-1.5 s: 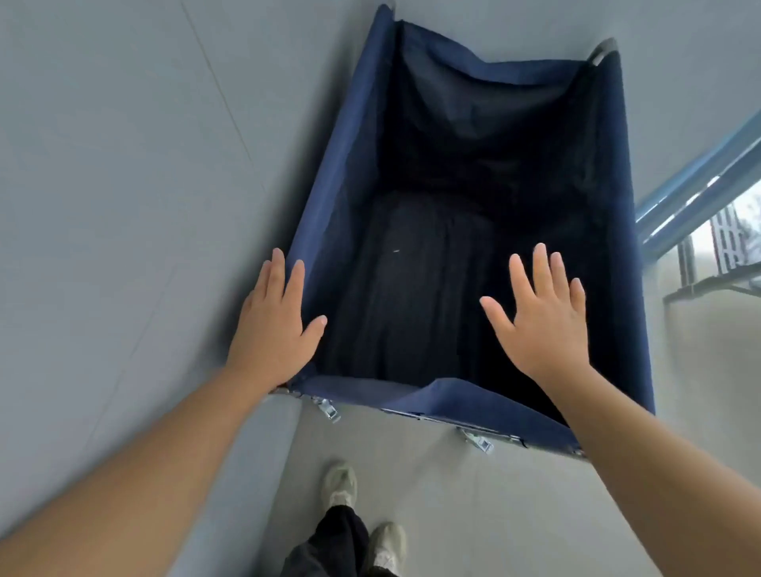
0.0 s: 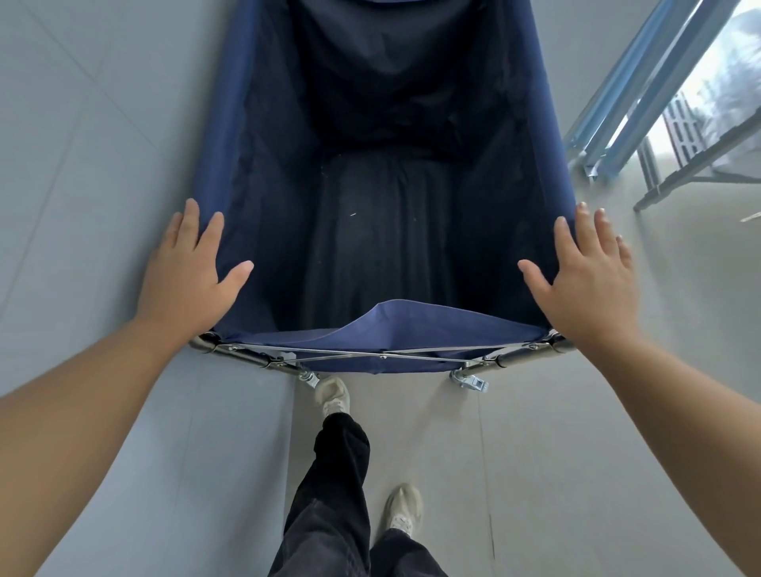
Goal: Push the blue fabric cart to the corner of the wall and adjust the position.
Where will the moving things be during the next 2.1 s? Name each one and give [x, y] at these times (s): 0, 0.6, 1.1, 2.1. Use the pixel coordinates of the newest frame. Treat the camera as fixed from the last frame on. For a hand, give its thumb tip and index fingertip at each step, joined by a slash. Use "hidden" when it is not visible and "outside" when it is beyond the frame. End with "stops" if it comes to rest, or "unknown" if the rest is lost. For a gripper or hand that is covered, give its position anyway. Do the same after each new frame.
blue fabric cart: [383, 184] [381, 184] [369, 181] [367, 172]
left hand: [243, 263]/[210, 217] [234, 262]/[206, 219] [230, 264]/[201, 221] [231, 262]/[198, 226]
right hand: [531, 261]/[569, 222] [523, 263]/[557, 228] [520, 266]/[551, 231] [523, 264]/[547, 232]

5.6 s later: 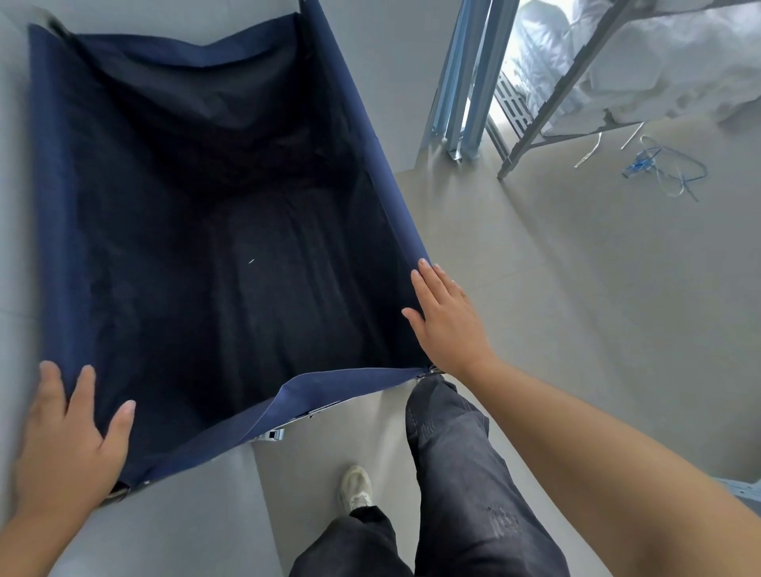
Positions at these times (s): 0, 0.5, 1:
blue fabric cart: [226, 244] [238, 258] [242, 239]

